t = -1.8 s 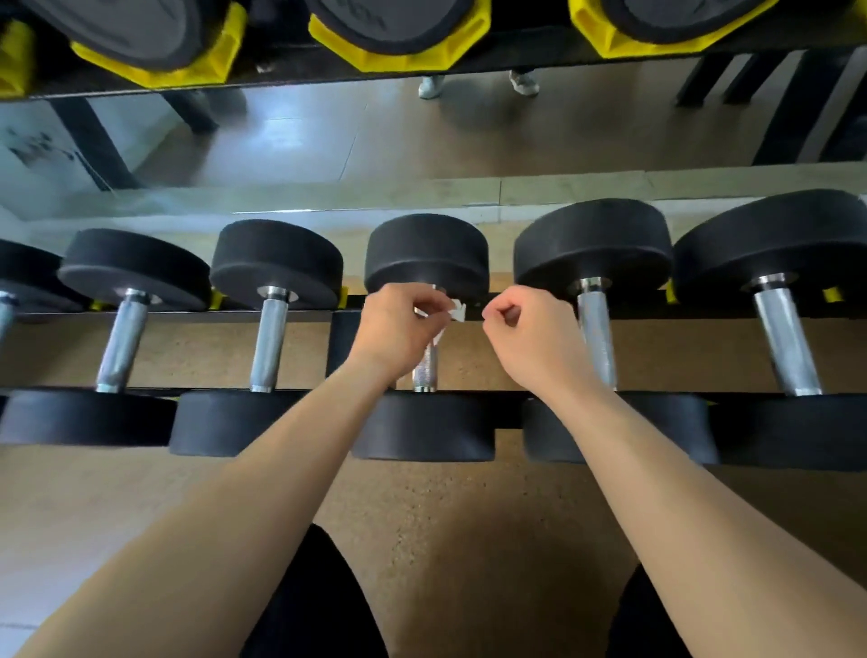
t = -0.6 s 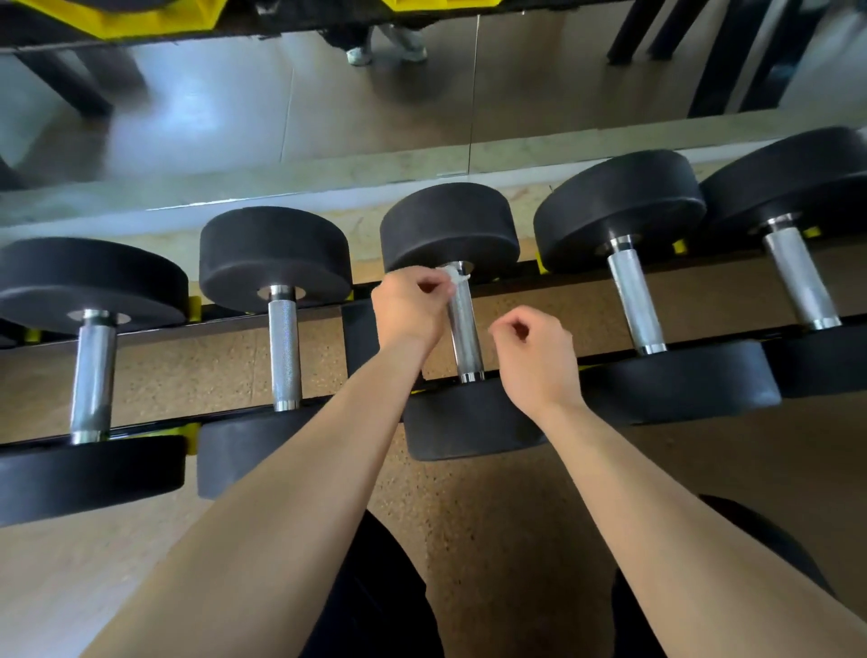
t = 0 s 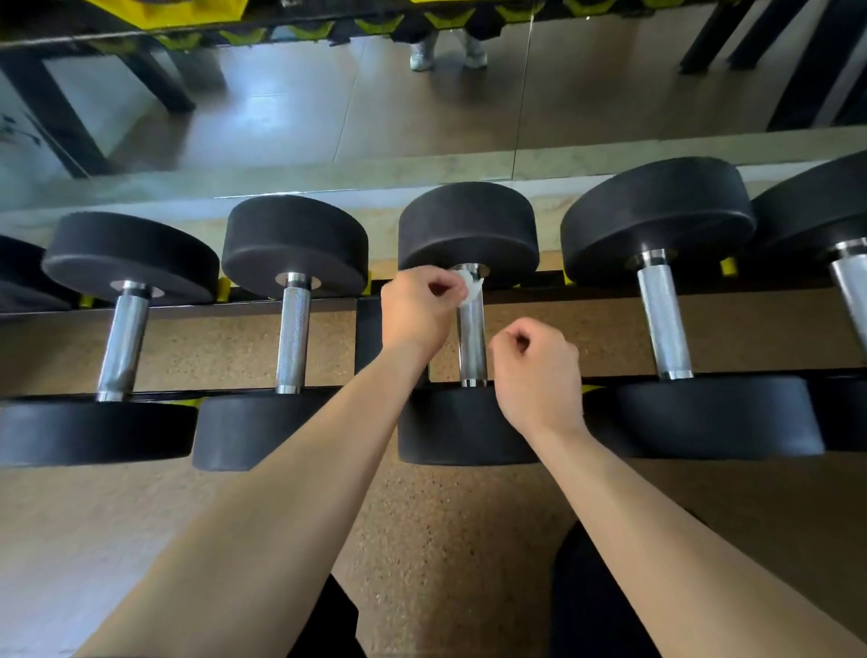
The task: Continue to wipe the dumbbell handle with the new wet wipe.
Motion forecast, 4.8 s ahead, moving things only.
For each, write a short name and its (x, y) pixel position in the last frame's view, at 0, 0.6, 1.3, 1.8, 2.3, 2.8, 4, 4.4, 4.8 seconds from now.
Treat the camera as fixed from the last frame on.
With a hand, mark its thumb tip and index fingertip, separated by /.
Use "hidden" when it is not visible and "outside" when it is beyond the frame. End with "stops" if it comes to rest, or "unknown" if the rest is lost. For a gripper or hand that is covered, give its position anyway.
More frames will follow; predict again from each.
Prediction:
small white wet wipe: (469, 286) (471, 362) (487, 318) (467, 292) (458, 304) (458, 322) (490, 306) (489, 316) (480, 341)
left hand: (462, 286)/(468, 284) (469, 367)/(464, 363) (454, 323)/(470, 316) (423, 320)/(442, 310) stops
right hand: (501, 332)/(489, 346) (503, 332)/(492, 347) (486, 317)/(486, 297) (473, 300)/(466, 289) (455, 305)/(451, 289) (463, 328)/(462, 323) (486, 303)/(484, 303) (486, 313)/(487, 312) (472, 331)/(473, 327)

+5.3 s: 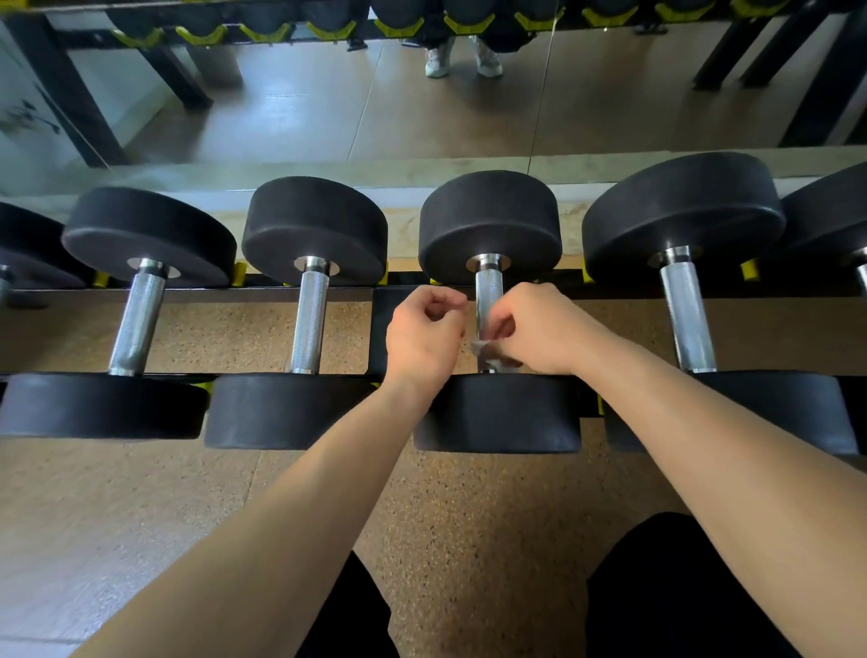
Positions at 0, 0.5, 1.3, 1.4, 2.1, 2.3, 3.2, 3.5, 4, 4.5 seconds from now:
small white wet wipe: (489, 354) (470, 298) (500, 339) (502, 315) (510, 304) (500, 304) (488, 325) (488, 342) (370, 287) (306, 291)
left hand: (456, 312)/(467, 301) (471, 294)/(472, 288) (500, 342)/(491, 333) (505, 314)/(495, 309) (482, 311)/(482, 306) (455, 308)/(459, 301) (451, 307)/(457, 299) (447, 311)/(450, 302) (374, 296)/(370, 290) (297, 304)/(295, 292)
right hand: (482, 339)/(479, 335) (535, 310)/(518, 303) (536, 312)/(524, 316) (537, 312)/(524, 316) (512, 308)/(515, 292) (497, 298)/(501, 290) (488, 333)/(484, 327) (488, 341)/(487, 339) (379, 295)/(371, 287) (322, 302)/(315, 303)

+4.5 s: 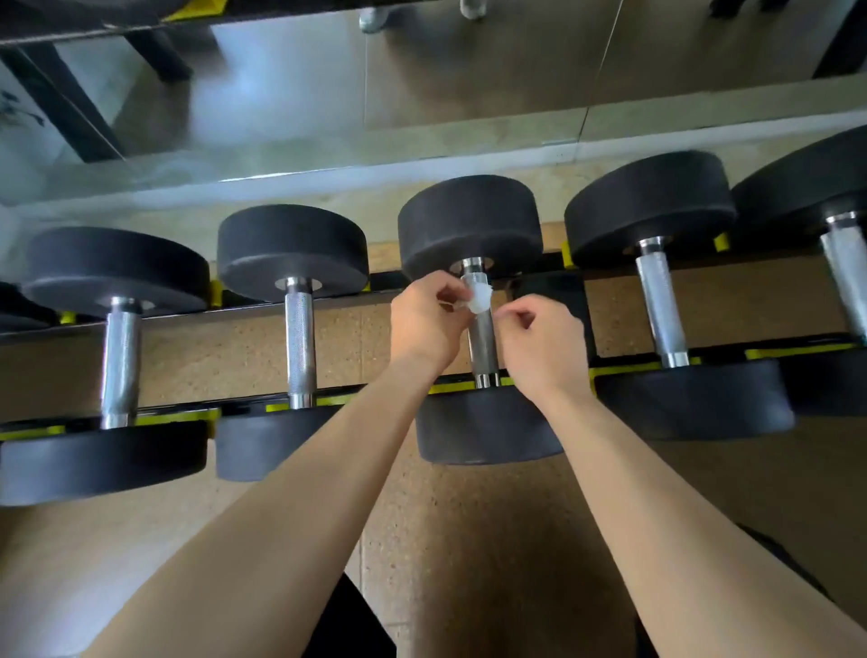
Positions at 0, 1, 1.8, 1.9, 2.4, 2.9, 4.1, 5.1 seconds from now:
small white wet wipe: (477, 294) (465, 274) (470, 296) (473, 310) (482, 335) (481, 354) (480, 291) (460, 288)
left hand: (466, 308)/(467, 298) (459, 277)/(460, 275) (467, 297)/(470, 302) (471, 311)/(472, 314) (480, 342)/(473, 347) (479, 360)/(474, 358) (441, 313)/(458, 310) (444, 310)/(457, 310)
right hand: (509, 307)/(495, 307) (510, 314)/(502, 326) (518, 310)/(507, 324) (520, 310)/(509, 322) (523, 312)/(510, 323) (498, 323)/(491, 320) (479, 288)/(478, 286) (473, 281)/(470, 284)

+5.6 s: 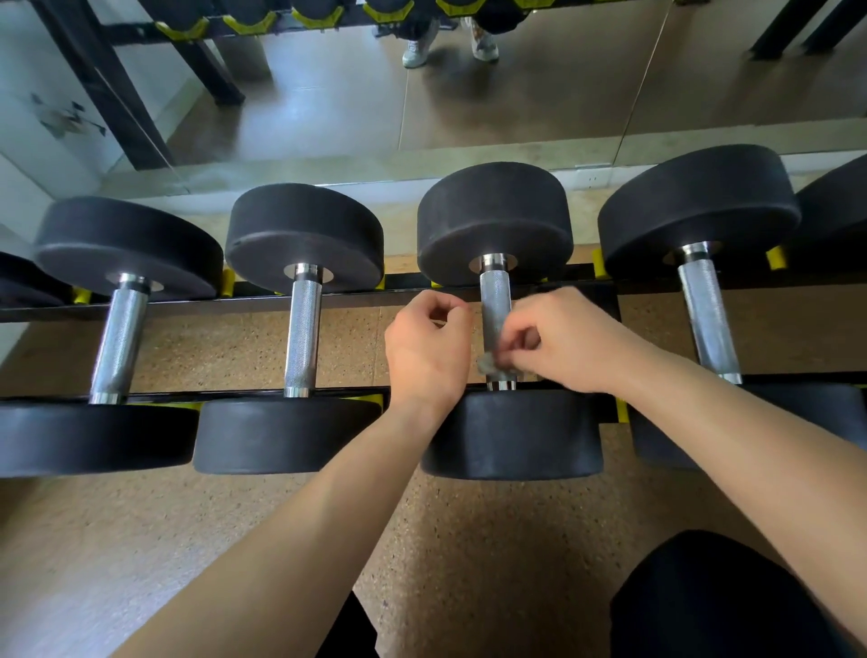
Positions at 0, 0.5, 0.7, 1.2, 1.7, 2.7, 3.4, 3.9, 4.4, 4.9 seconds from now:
small white wet wipe: (492, 365) (499, 353) (511, 300) (506, 326) (507, 348) (483, 333) (496, 348) (494, 370) (294, 315) (291, 298)
left hand: (454, 309)/(471, 309) (452, 310)/(471, 308) (453, 310)/(472, 308) (454, 309)/(470, 306) (453, 312)/(472, 309) (474, 335)/(479, 333) (497, 359)/(486, 356) (488, 372)/(487, 367) (296, 310)/(287, 309) (290, 292)/(284, 295)
right hand: (495, 357)/(495, 356) (505, 351)/(505, 344) (510, 297)/(508, 296) (504, 324)/(507, 322) (510, 355)/(511, 345) (545, 313)/(528, 317) (547, 315)/(531, 321) (534, 314)/(521, 322) (350, 318)/(346, 325) (318, 329)/(310, 332)

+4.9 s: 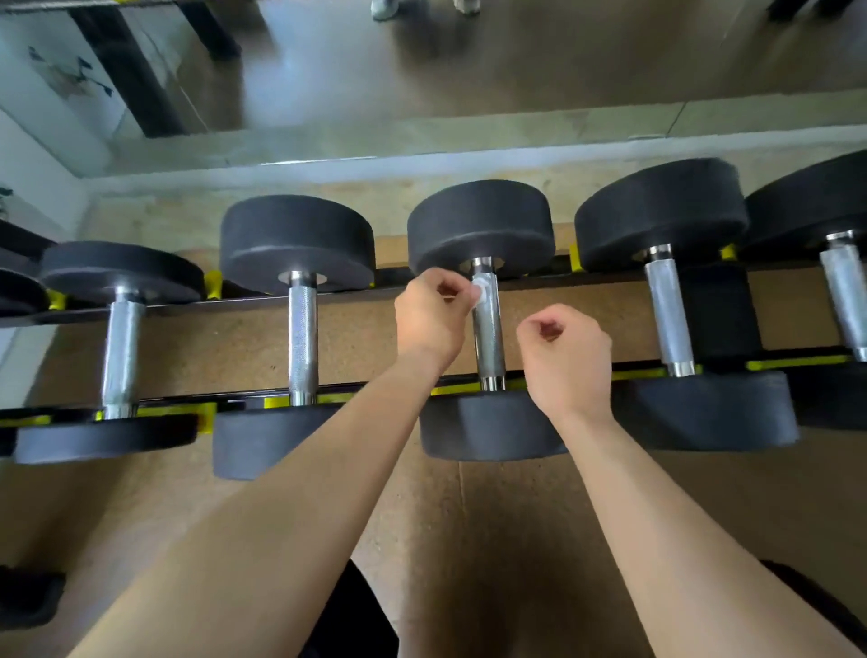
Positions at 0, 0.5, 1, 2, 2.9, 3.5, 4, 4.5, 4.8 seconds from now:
small white wet wipe: (478, 292) (483, 305) (487, 313) (480, 317) (505, 311) (489, 292) (477, 302) (486, 364) (489, 315)
left hand: (476, 286)/(472, 289) (482, 305)/(478, 307) (482, 313)/(480, 318) (484, 314)/(479, 318) (497, 313)/(502, 310) (454, 302)/(461, 297) stops
right hand: (529, 323)/(518, 325) (523, 318)/(517, 322) (521, 321)/(514, 326) (523, 318)/(516, 326) (501, 311)/(501, 300) (487, 288)/(491, 293) (473, 304)/(478, 307) (484, 361)/(494, 362) (486, 317)/(498, 317)

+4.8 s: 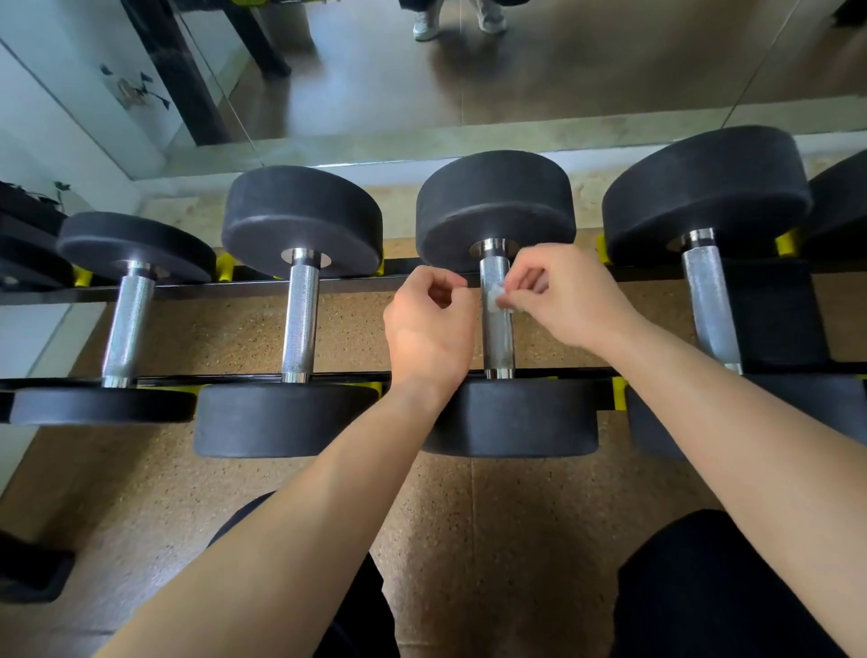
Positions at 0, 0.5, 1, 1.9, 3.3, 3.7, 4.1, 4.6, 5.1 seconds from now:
small white wet wipe: (497, 300) (518, 328) (514, 312) (489, 308) (507, 359) (505, 360) (492, 346) (300, 289) (284, 270)
left hand: (459, 287)/(467, 283) (459, 284)/(467, 280) (458, 286)/(466, 280) (487, 308)/(484, 304) (505, 352)/(512, 350) (506, 355)/(506, 352) (476, 351)/(480, 349) (298, 294)/(294, 290) (279, 269)/(276, 269)
right hand: (494, 303)/(507, 301) (510, 333)/(514, 328) (510, 311)/(510, 309) (483, 305)/(487, 298) (555, 305)/(536, 312) (559, 305)/(537, 312) (554, 301)/(536, 311) (362, 319)/(351, 325) (327, 319)/(312, 321)

